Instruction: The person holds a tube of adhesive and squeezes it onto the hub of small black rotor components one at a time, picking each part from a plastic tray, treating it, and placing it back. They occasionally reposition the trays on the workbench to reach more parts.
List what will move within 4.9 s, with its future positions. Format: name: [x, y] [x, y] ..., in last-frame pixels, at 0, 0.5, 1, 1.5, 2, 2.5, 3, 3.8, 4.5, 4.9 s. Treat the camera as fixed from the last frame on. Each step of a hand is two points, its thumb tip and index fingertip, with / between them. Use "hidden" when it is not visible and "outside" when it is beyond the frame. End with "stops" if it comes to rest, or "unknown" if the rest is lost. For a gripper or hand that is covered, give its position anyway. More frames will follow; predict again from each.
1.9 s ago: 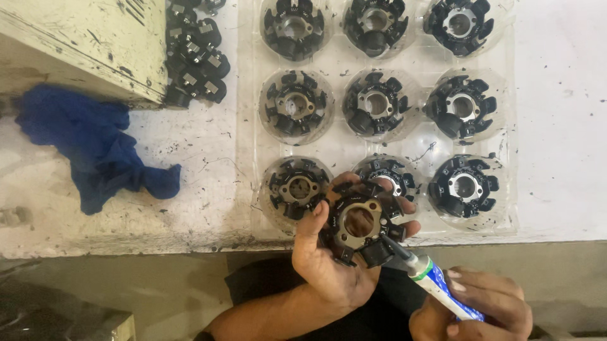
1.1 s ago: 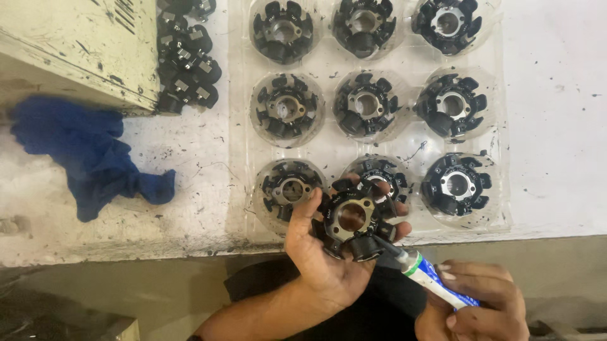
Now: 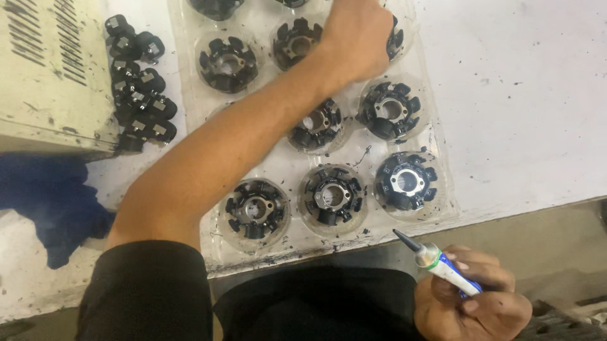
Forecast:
blue and white adhesive tube: [446, 270] [468, 255] [394, 259] [383, 274] [385, 276] [387, 274] [398, 275] [394, 272] [408, 254] [419, 249]
black rotor with metal hub: [390, 38] [376, 179] [265, 236] [267, 257] [283, 248] [291, 240] [298, 236] [307, 229] [368, 31] [374, 39]
left hand: [371, 45]/[365, 38] [381, 176]/[353, 173] [264, 237]/[280, 165] [285, 246]/[310, 216] [290, 228]/[314, 209] [287, 223]/[309, 204] [271, 213]/[300, 191] [275, 206]/[309, 189] outside unknown
right hand: [444, 272]/[477, 295] [472, 266]/[499, 283] [394, 264]/[429, 278] [388, 278]/[411, 302] [387, 277]/[407, 303] [392, 278]/[412, 304] [399, 263]/[425, 293] [401, 264]/[424, 301] [408, 255]/[444, 276] [416, 250]/[446, 270]

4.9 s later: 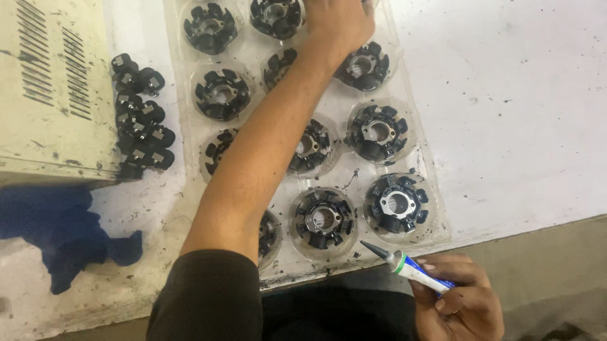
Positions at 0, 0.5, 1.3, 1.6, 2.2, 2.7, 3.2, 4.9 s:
blue and white adhesive tube: [415, 272] [439, 264] [377, 276] [372, 304] [371, 315] [372, 314] [380, 315] [359, 255]
black rotor with metal hub: hidden hidden [220, 247] [200, 309] [225, 315] [237, 302] [237, 295] outside
right hand: [413, 273]/[444, 295] [446, 272]/[460, 293] [376, 286]/[405, 294] [364, 321]/[392, 325] [373, 320]/outside [372, 320]/outside [372, 310]/[397, 340] [351, 268]/[369, 275]

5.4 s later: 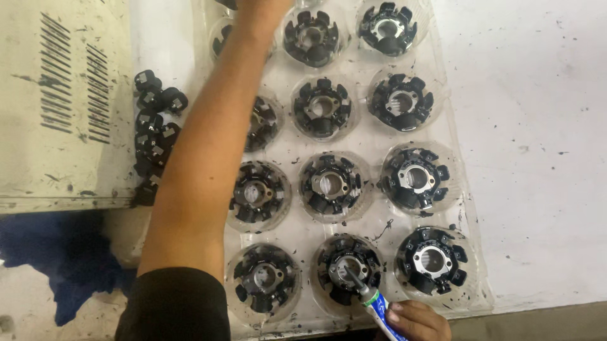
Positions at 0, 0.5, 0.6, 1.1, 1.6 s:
blue and white adhesive tube: [381, 313] [382, 299] [384, 298] [403, 307] [376, 331]
black rotor with metal hub: [229, 3] outside outside [260, 279] [269, 315]
right hand: [384, 325]/[394, 312] [385, 325]/[394, 306] [384, 326]/[394, 314] [396, 307]/[416, 329] [377, 330]/outside

